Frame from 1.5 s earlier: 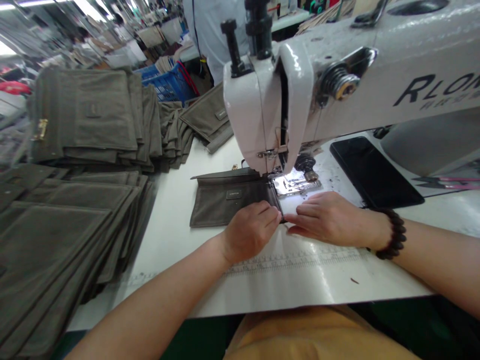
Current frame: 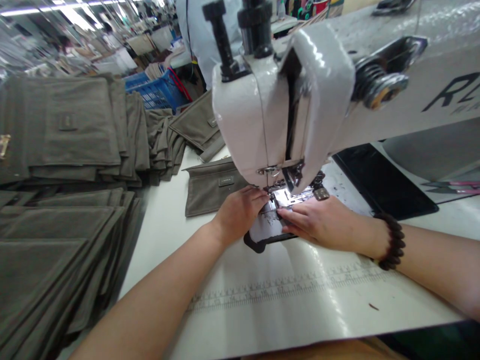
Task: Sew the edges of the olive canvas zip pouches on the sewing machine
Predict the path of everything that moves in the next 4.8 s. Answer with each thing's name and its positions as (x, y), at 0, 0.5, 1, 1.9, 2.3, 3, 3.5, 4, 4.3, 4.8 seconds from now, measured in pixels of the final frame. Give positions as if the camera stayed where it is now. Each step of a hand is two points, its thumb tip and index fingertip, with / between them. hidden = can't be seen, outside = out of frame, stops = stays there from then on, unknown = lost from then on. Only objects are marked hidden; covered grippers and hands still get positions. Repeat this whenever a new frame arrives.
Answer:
olive canvas zip pouch: (221, 187) (216, 182) (263, 266) (259, 282) (263, 287) (264, 284) (261, 282) (254, 238) (249, 220) (244, 199)
left hand: (265, 201)/(270, 200) (249, 191)/(252, 185) (287, 336)/(280, 272) outside/(301, 357) outside outside outside/(311, 359) (282, 313)/(291, 293) (276, 282)/(283, 267) (265, 240)/(272, 231)
right hand: (285, 226)/(282, 214) (285, 226)/(283, 214) (308, 264)/(298, 251) outside/(323, 359) outside outside/(333, 359) outside (312, 304)/(308, 304) (300, 272)/(302, 275) (288, 236)/(292, 239)

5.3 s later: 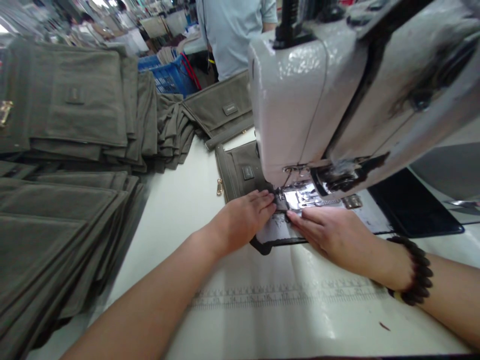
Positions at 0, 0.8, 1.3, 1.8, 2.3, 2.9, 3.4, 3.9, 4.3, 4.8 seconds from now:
olive canvas zip pouch: (247, 178) (241, 167) (225, 211) (226, 210) (227, 222) (246, 254) (246, 253) (242, 248) (236, 230) (233, 211)
left hand: (265, 215)/(274, 206) (262, 202)/(268, 196) (273, 237)/(266, 218) (271, 245)/(274, 209) (282, 261)/(277, 222) (321, 290)/(299, 235) (292, 282)/(300, 256) (287, 277)/(301, 254) (281, 244)/(291, 233) (272, 218)/(283, 214)
right hand: (298, 226)/(289, 216) (295, 227)/(290, 218) (340, 179)/(347, 194) unknown

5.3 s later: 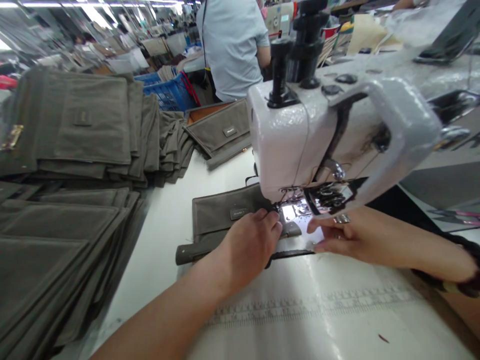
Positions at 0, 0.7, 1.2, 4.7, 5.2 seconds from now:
olive canvas zip pouch: (231, 220) (233, 214) (232, 210) (220, 166) (220, 166)
left hand: (271, 236)/(278, 229) (272, 227)/(277, 225) (270, 221)/(275, 218) unknown
right hand: (310, 242)/(305, 233) (299, 227)/(288, 222) (297, 219)/(285, 214) unknown

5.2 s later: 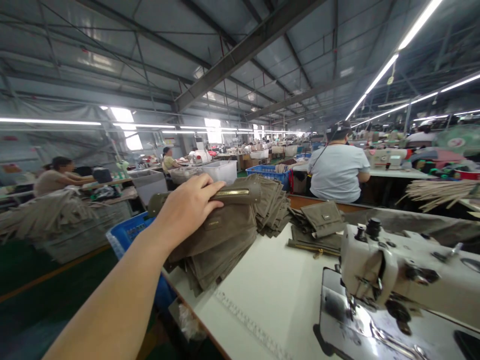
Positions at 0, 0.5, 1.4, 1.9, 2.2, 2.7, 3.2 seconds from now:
olive canvas zip pouch: (214, 218) outside outside outside outside outside outside
left hand: (221, 198)/(225, 185) (285, 355)/(297, 348) outside (341, 355)/(328, 348) (350, 353)/(336, 347) (350, 341)/(338, 337) (342, 334)/(332, 333)

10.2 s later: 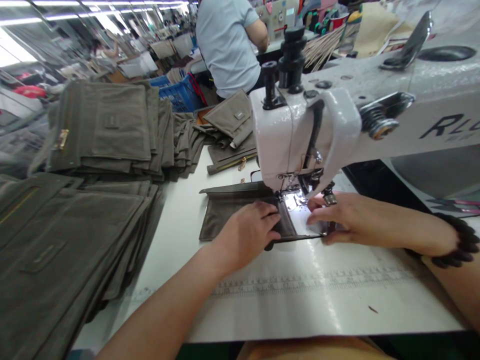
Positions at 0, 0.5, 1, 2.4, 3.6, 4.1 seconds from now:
olive canvas zip pouch: (239, 212) (241, 212) (242, 211) (238, 189) (230, 185) (273, 269)
left hand: (277, 227)/(278, 214) (283, 234)/(286, 229) (282, 233)/(288, 228) (274, 209)/(278, 205) (268, 196)/(270, 194) (280, 260)/(285, 229)
right hand: (332, 239)/(311, 225) (293, 212)/(301, 207) (298, 206)/(305, 201) (294, 228)/(289, 218) (294, 228)/(291, 220) (301, 240)/(293, 230)

